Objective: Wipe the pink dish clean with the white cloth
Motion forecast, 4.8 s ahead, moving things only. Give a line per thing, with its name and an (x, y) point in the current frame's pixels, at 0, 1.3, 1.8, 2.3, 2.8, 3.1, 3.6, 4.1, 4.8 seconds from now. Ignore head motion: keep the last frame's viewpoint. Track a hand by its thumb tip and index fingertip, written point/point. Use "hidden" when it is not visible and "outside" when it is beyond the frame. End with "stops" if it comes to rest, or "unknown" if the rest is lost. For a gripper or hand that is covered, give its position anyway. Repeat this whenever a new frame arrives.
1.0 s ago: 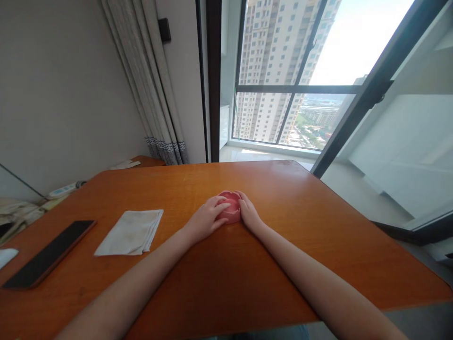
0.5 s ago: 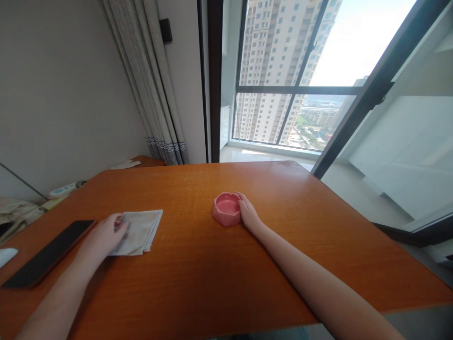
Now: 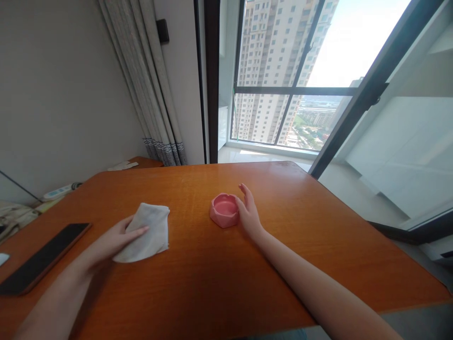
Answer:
pink dish: (224, 210) (219, 198) (214, 201) (213, 201) (221, 199) (215, 199) (220, 201) stops
white cloth: hidden (228, 203) (219, 210) (220, 213) (226, 214) (217, 215) (222, 221) (221, 219) (220, 222)
right hand: (237, 199)/(240, 185) (219, 215)/(220, 220) (215, 223)/(214, 226) (215, 223)/(213, 224) (218, 219)/(215, 222) (217, 221)/(215, 222) (217, 223)/(216, 224) (218, 219)/(219, 221) (218, 221)/(219, 223)

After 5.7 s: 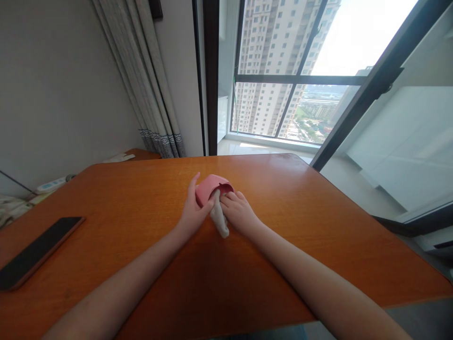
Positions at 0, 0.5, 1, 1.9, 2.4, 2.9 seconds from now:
pink dish: (213, 189) (214, 187) (210, 191) (212, 200) (213, 197) (215, 193)
white cloth: (219, 213) (218, 216) (218, 213) (232, 196) (222, 201) (217, 210)
left hand: (214, 199)/(199, 176) (214, 196)/(210, 175) (209, 195)/(204, 180) (208, 193)/(208, 184) unknown
right hand: (220, 207)/(219, 207) (219, 209)/(215, 208) (217, 217)/(217, 215) (233, 202)/(230, 202) (225, 210)/(215, 196) (221, 209)/(215, 205)

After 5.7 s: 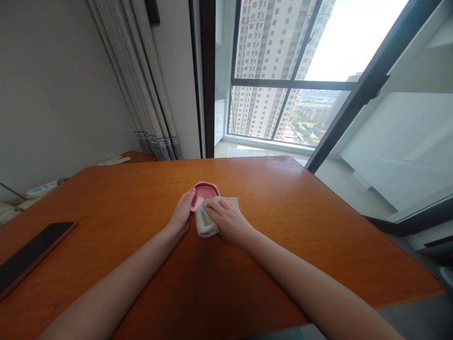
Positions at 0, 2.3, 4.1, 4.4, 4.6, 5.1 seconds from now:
pink dish: (205, 196) (211, 197) (211, 202) (213, 209) (205, 201) (209, 202)
white cloth: (212, 216) (232, 199) (229, 206) (232, 207) (223, 215) (222, 220)
left hand: (197, 189)/(200, 190) (207, 198)/(201, 187) (198, 197)/(200, 192) (204, 198)/(206, 199) (194, 194)/(197, 191) (195, 195)/(200, 191)
right hand: (211, 219)/(203, 211) (227, 195)/(219, 194) (229, 194)/(217, 198) (227, 194)/(220, 198) (221, 198)/(215, 198) (225, 199)/(227, 182)

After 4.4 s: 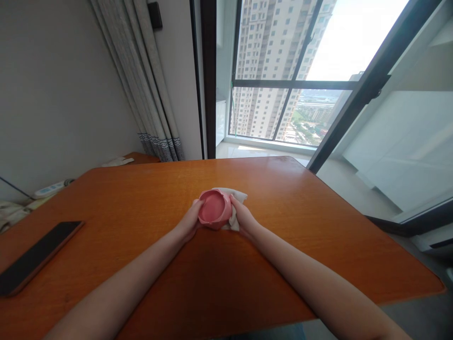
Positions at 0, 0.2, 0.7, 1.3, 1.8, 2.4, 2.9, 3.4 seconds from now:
pink dish: (214, 208) (206, 200) (210, 201) (273, 183) (277, 185) stops
white cloth: (233, 206) (224, 214) (223, 219) (222, 212) (222, 213) (221, 213) (222, 213) (222, 207)
left hand: (206, 197)/(208, 198) (196, 193)/(199, 191) (197, 195)/(201, 190) (221, 220)/(215, 216) (222, 233)/(217, 224) (218, 226)/(217, 226) (223, 231)/(222, 233) (221, 224)/(222, 226)
right hand: (228, 194)/(221, 197) (222, 197)/(216, 197) (226, 198)/(228, 182) (284, 180)/(281, 175) (288, 182)/(284, 179) (297, 179)/(300, 173) (236, 199)/(235, 203) (217, 226)/(211, 211)

